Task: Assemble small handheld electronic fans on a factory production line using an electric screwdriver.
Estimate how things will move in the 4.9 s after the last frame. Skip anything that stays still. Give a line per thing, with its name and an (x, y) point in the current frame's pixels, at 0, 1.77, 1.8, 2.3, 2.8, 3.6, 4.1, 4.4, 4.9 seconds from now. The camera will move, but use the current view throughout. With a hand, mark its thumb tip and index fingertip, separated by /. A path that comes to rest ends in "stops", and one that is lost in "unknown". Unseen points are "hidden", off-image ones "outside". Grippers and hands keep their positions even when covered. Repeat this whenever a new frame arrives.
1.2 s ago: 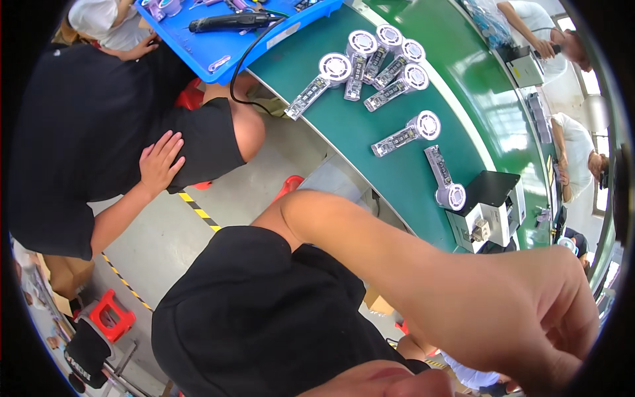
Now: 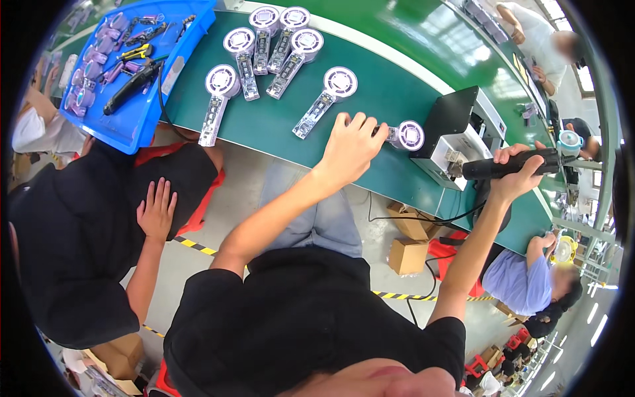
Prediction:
black electric screwdriver: (508, 165) (454, 143) (454, 143) (516, 175) (497, 180) (469, 173) (469, 180) (519, 181) (509, 174)
left hand: (368, 143)/(382, 127) (375, 186)/(387, 159) (375, 186)/(387, 159) (387, 175)/(390, 151) (386, 172)/(394, 163) (379, 173)/(393, 164) (385, 173)/(395, 164) (386, 172)/(405, 159) (387, 169)/(408, 157)
right hand: (540, 161)/(534, 140) (440, 127)/(469, 117) (443, 127)/(471, 117) (526, 158)/(555, 156) (518, 176)/(551, 171) (475, 168)/(505, 148) (480, 182)/(487, 154) (532, 165)/(571, 174) (529, 165)/(558, 161)

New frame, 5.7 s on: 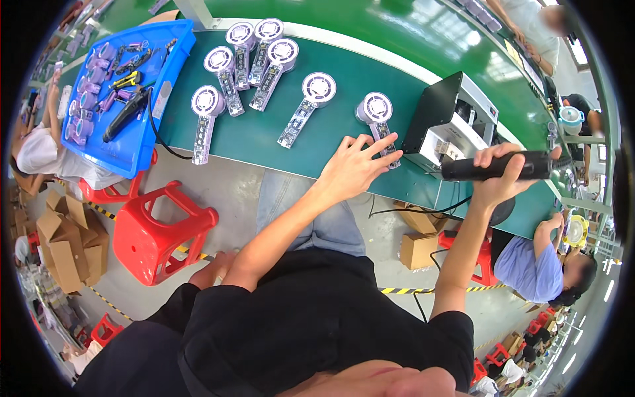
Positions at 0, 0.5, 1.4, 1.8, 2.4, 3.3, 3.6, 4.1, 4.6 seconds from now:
black electric screwdriver: (497, 167) (458, 170) (463, 207) (485, 219) (477, 212) (455, 195) stops
lilac handheld fan: (379, 127) (385, 122) (396, 114) outside stops
lilac handheld fan: (274, 70) (274, 70) (274, 70) (274, 70) (273, 70) (308, 115) (317, 117) (353, 132) (383, 140)
lilac handheld fan: (307, 107) (307, 107) (307, 107) (307, 107) (307, 107) (303, 92) (309, 89) (305, 93) (305, 93)
right hand: (521, 160)/(554, 151) (467, 168)/(502, 142) (434, 216)/(456, 190) (466, 222)/(479, 205) (457, 216)/(481, 198) (431, 183)/(481, 176) (451, 191)/(493, 180) (433, 183)/(489, 174) (440, 183)/(487, 176)

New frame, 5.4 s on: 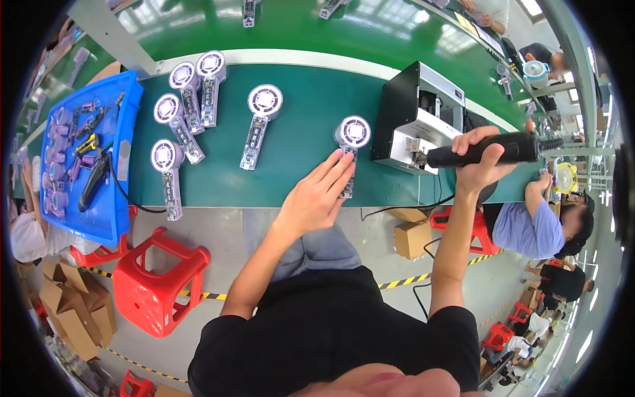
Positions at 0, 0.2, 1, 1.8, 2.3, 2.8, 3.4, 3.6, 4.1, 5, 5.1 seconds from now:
black electric screwdriver: (482, 151) (482, 142) (450, 151) (432, 140) (428, 144) (421, 136) stops
right hand: (500, 146)/(526, 120) (502, 140)/(521, 113) (469, 150)/(496, 115) (444, 132)/(477, 104) (422, 142)/(441, 118) (441, 129)/(421, 124) (442, 129)/(420, 122) (437, 127)/(419, 124) (437, 128)/(419, 123) (435, 125)/(418, 121) (436, 127)/(427, 105)

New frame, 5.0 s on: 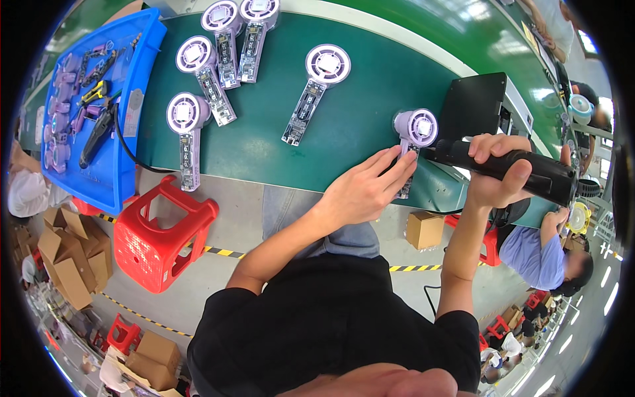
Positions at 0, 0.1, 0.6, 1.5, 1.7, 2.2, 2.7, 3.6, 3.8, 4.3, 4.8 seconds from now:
black electric screwdriver: (503, 166) (503, 166) (502, 172) (558, 210) (555, 235) (549, 214) (538, 190) (541, 206) (534, 191) (538, 216) (547, 225)
right hand: (528, 171)/(502, 148) (527, 172)/(517, 137) (521, 182)/(496, 151) (569, 227)/(565, 199) (563, 247)/(562, 213) (570, 215)/(589, 203) (564, 213)/(572, 165) (561, 223)/(582, 189) (556, 219)/(571, 164) (550, 241)/(534, 198) (563, 232)/(586, 203)

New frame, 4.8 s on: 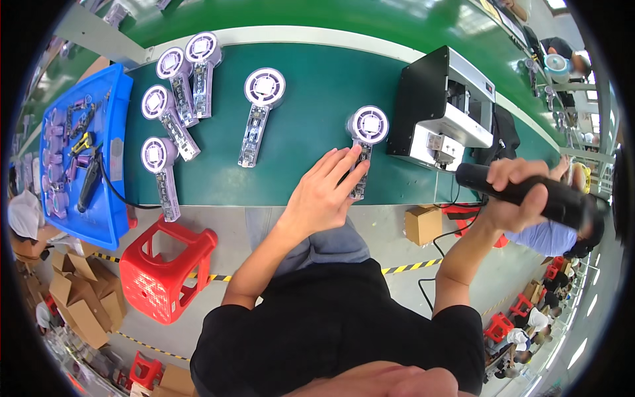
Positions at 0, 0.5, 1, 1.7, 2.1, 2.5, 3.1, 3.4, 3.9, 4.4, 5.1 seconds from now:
black electric screwdriver: (526, 192) (511, 175) (525, 178) (493, 164) (455, 143) (451, 146) (450, 145) (450, 165) (440, 166) (520, 168) (490, 162)
right hand: (544, 195)/(570, 156) (527, 211)/(507, 141) (546, 178)/(575, 149) (533, 160)/(533, 111) (484, 143)/(456, 117) (458, 149)/(476, 106) (422, 148)/(463, 109) (404, 178)/(449, 130) (429, 195)/(448, 128) (536, 155)/(543, 133) (527, 165)/(536, 112)

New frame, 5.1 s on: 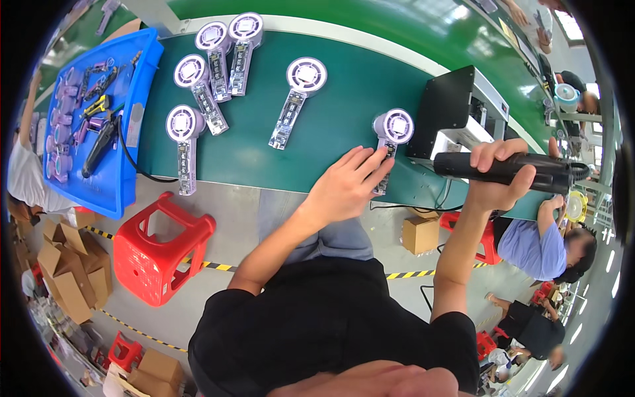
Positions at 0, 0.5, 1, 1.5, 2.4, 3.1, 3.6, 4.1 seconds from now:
black electric screwdriver: (502, 171) (462, 146) (451, 156) (523, 177) (521, 173) (484, 178) (476, 177) (471, 181)
lilac handheld fan: (389, 148) (388, 148) (385, 149) (377, 136) (370, 122) stops
left hand: (370, 192)/(392, 160) (371, 186)/(388, 160) (370, 191)/(388, 162) (382, 181)/(392, 154) (387, 182)/(400, 152) (379, 172)/(391, 159) (373, 172)/(390, 160) (373, 172)/(389, 160)
right hand: (534, 174)/(543, 133) (468, 146)/(499, 107) (425, 158)/(441, 125) (534, 181)/(555, 147) (546, 183)/(547, 143) (498, 182)/(520, 152) (482, 177)/(502, 150) (474, 185)/(491, 158)

